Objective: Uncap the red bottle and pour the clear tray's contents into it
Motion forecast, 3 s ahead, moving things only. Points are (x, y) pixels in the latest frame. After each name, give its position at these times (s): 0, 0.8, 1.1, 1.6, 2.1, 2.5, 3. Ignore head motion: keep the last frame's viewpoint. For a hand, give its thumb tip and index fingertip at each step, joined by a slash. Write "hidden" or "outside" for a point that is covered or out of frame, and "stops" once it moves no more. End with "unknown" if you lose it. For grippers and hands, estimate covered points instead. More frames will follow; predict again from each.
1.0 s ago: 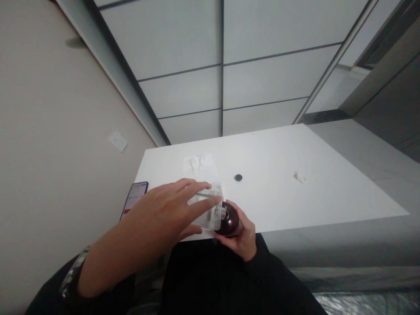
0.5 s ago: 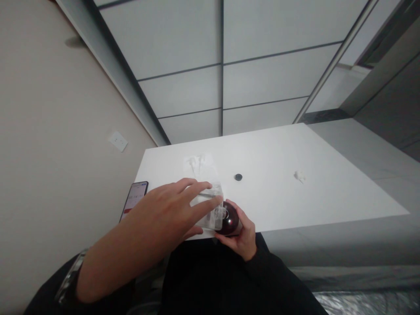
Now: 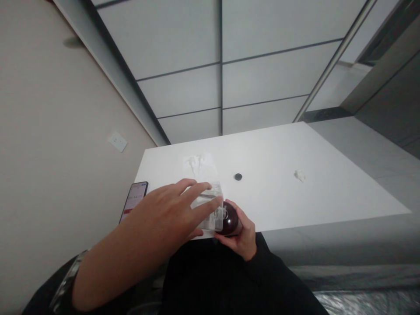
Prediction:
left hand: (199, 216)/(218, 202) (197, 216)/(220, 201) (197, 216)/(220, 201) (201, 216)/(220, 203) (200, 218)/(219, 203) (200, 220)/(219, 204) (200, 230)/(217, 201)

